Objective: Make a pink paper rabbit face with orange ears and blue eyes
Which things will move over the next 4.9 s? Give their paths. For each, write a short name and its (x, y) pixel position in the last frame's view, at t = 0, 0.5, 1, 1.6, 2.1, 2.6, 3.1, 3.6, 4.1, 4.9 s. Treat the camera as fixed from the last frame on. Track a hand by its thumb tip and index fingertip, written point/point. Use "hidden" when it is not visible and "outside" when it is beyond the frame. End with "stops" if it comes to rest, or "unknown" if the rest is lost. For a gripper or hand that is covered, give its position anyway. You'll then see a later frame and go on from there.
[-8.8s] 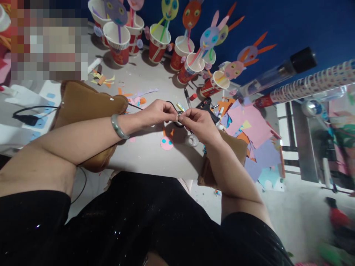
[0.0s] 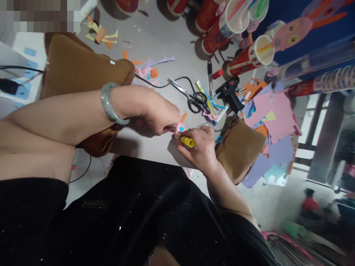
yellow glue stick: (187, 141) (192, 140) (247, 130) (217, 74) stops
right hand: (178, 138)/(181, 137) (181, 138)/(184, 137) (241, 133)/(239, 120) (209, 74)/(221, 76) (215, 78)/(226, 72) (193, 117)/(194, 116) (191, 117)/(193, 121) (187, 132)/(187, 136) (180, 134)/(183, 139) (178, 134)/(185, 140)

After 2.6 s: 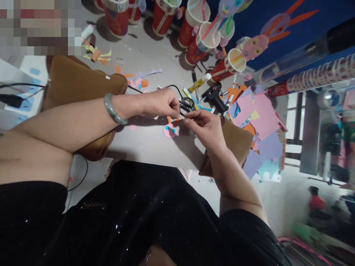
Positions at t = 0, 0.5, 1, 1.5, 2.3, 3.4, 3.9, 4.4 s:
right hand: (182, 119)/(183, 118) (179, 120)/(182, 123) (178, 133)/(178, 137) (172, 136)/(176, 140) (170, 136)/(177, 142) (171, 136)/(174, 139) (175, 144)/(174, 145) (170, 147)/(169, 138)

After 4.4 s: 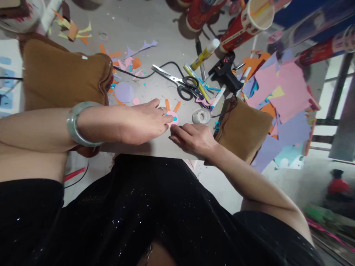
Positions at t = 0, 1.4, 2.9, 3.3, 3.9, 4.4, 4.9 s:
left hand: (151, 130)/(153, 133) (151, 127)/(157, 130) (150, 128)/(153, 133) (148, 126)/(152, 130) (152, 128)/(160, 131) (146, 125)/(151, 131) (152, 126)/(156, 130)
right hand: (171, 137)/(170, 127) (171, 137)/(173, 127) (172, 137)/(171, 126) (171, 138)/(172, 126) (173, 134)/(175, 125) (173, 134)/(178, 131) (170, 139)/(170, 127)

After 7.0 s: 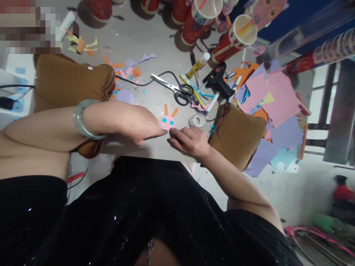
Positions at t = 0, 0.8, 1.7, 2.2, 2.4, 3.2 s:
left hand: (143, 136)/(161, 134) (143, 136)/(153, 135) (142, 139)/(157, 132) stops

